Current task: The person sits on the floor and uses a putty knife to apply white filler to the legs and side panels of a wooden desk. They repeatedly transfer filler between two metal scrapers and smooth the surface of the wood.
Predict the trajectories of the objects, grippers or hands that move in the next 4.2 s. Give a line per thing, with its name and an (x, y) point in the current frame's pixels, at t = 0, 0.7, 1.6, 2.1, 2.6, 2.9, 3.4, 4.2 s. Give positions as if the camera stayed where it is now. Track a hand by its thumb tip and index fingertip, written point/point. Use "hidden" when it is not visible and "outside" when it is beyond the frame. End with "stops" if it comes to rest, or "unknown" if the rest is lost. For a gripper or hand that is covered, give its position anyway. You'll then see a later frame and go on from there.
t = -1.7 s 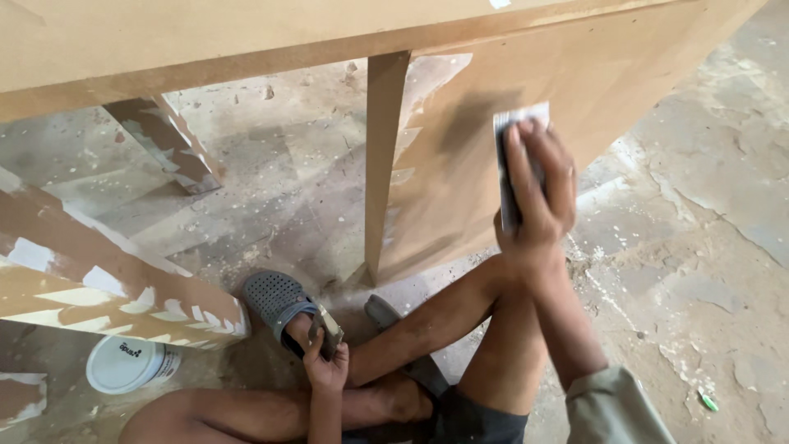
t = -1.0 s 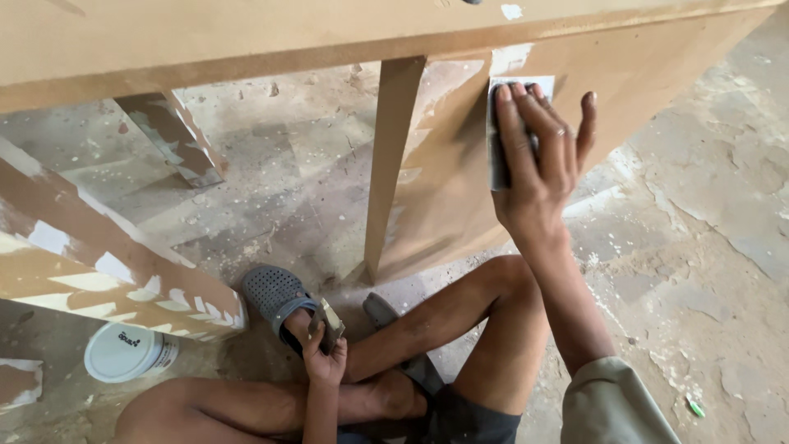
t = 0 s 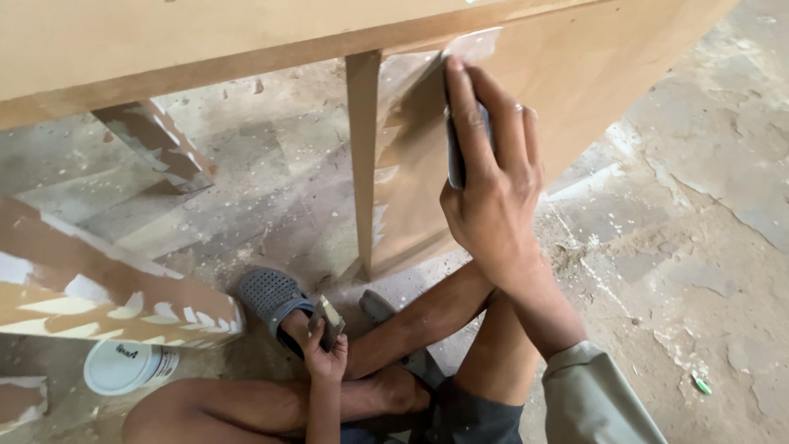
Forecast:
metal putty scraper: (461, 123) (578, 74) (543, 112) (606, 61) (617, 53) (572, 87) (658, 55) (622, 91)
right hand: (474, 138)/(459, 80) (567, 68)/(572, 37) (560, 108)/(547, 63) (591, 60)/(585, 37) (623, 59)/(632, 19) (585, 91)/(583, 43) (664, 53)/(677, 18) (641, 82)/(633, 48)

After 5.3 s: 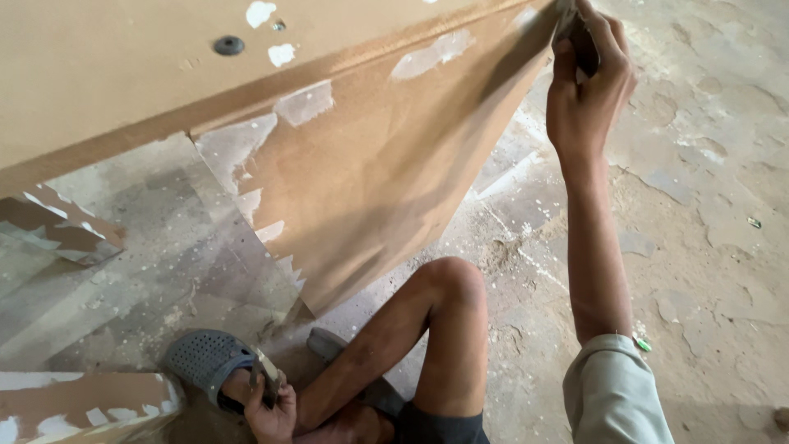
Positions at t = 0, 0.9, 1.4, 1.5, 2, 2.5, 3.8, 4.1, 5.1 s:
metal putty scraper: (577, 37) (567, 40) (593, 41) (585, 49) (588, 49) (591, 41) (562, 62) (556, 87) (530, 104)
right hand: (571, 43)/(575, 2) (573, 61)/(575, 31) (594, 39)/(571, 2) (587, 46)/(567, 12) (589, 65)/(569, 19) (600, 38)/(579, 9) (569, 78)/(566, 41) (567, 97)/(548, 65) (527, 116)/(536, 88)

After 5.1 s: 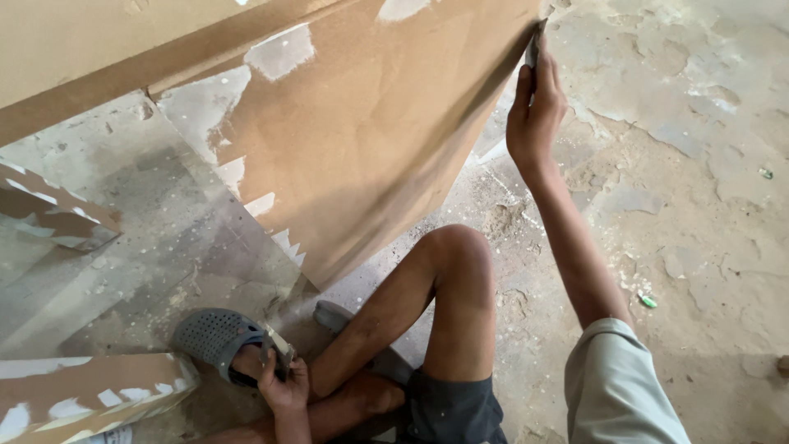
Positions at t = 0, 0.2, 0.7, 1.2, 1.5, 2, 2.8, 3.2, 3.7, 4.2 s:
metal putty scraper: (534, 52) (540, 45) (554, 46) (545, 78) (536, 85) (522, 96) (529, 77) (509, 122) (492, 118) (500, 132)
right hand: (531, 67)/(540, 33) (537, 81)/(544, 28) (570, 60)/(549, 20) (550, 92)/(531, 62) (574, 52)/(554, 19) (530, 108)/(512, 82) (536, 93)/(526, 64) (516, 127)/(502, 106) (495, 138)/(497, 105) (506, 152)/(492, 117)

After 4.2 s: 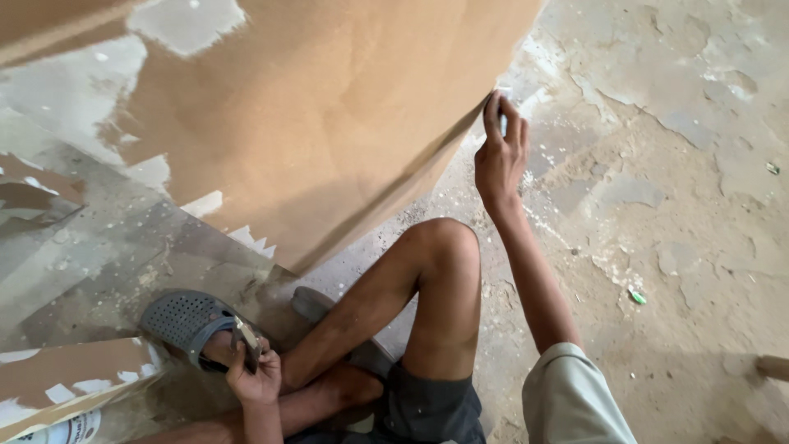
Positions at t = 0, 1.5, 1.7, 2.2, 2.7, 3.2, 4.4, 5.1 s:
metal putty scraper: (501, 113) (478, 124) (500, 128) (491, 131) (478, 126) (486, 123) (481, 141) (469, 147)
right hand: (505, 136)/(493, 96) (485, 150)/(488, 110) (506, 149)/(496, 113) (501, 151)/(486, 115) (484, 146)/(479, 116) (489, 135)/(483, 114) (484, 157)/(484, 126) (466, 161)/(467, 133)

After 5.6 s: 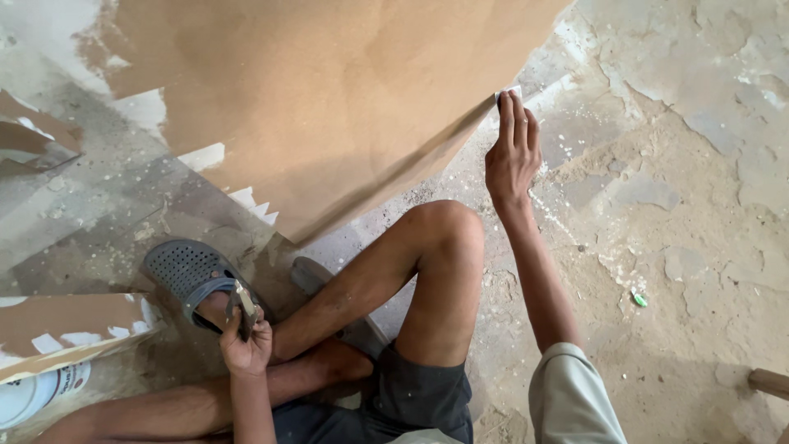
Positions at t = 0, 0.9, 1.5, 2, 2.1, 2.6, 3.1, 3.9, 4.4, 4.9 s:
metal putty scraper: (508, 106) (564, 135) (341, 317) (378, 279) (379, 279) (437, 256) (445, 250) (370, 269) (357, 290) (360, 265)
metal putty scraper: (243, 310) (283, 302) (294, 331) (309, 308) (324, 301) (381, 294) (401, 285) (325, 305) (313, 325) (291, 292)
left hand: (235, 311)/(238, 294) (293, 324)/(277, 304) (300, 332)/(284, 311) (316, 309)/(309, 285) (331, 303)/(325, 278) (387, 288)/(385, 264) (406, 279)/(403, 258) (342, 294)/(336, 270) (326, 309)/(324, 285) (299, 288)/(293, 264)
right hand: (517, 136)/(510, 95) (572, 146)/(563, 140) (357, 324)/(325, 301) (391, 303)/(365, 274) (396, 308)/(370, 279) (430, 291)/(416, 256) (451, 280)/(428, 244) (379, 294)/(354, 266) (366, 319)/(338, 290) (371, 288)/(342, 262)

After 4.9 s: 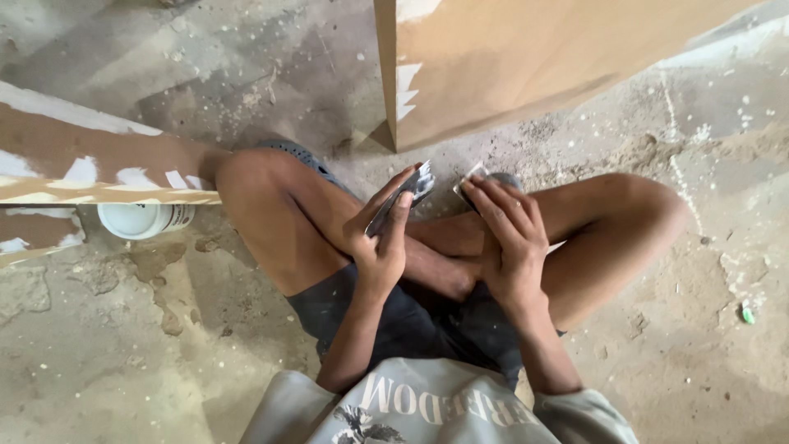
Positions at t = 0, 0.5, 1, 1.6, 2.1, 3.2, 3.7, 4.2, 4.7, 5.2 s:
metal putty scraper: (481, 192) (446, 193) (497, 217) (471, 194) (483, 208) (480, 194) (525, 182) (637, 78) (601, 89) (628, 86)
metal putty scraper: (401, 199) (403, 210) (393, 196) (413, 217) (421, 200) (437, 206) (399, 187) (368, 196) (379, 199) (361, 214)
left hand: (411, 197)/(410, 171) (418, 196)/(422, 173) (401, 196)/(395, 167) (420, 210)/(416, 181) (432, 198)/(432, 172) (437, 204)/(436, 175) (401, 184)/(398, 162) (372, 190)/(366, 171) (381, 194)/(379, 176) (363, 208)/(359, 191)
right hand: (483, 219)/(465, 184) (447, 225)/(436, 187) (497, 223)/(499, 202) (480, 216)/(463, 177) (485, 236)/(463, 202) (490, 214)/(477, 178) (529, 185)/(531, 152) (625, 86)/(657, 61) (613, 85)/(618, 70) (638, 82)/(640, 76)

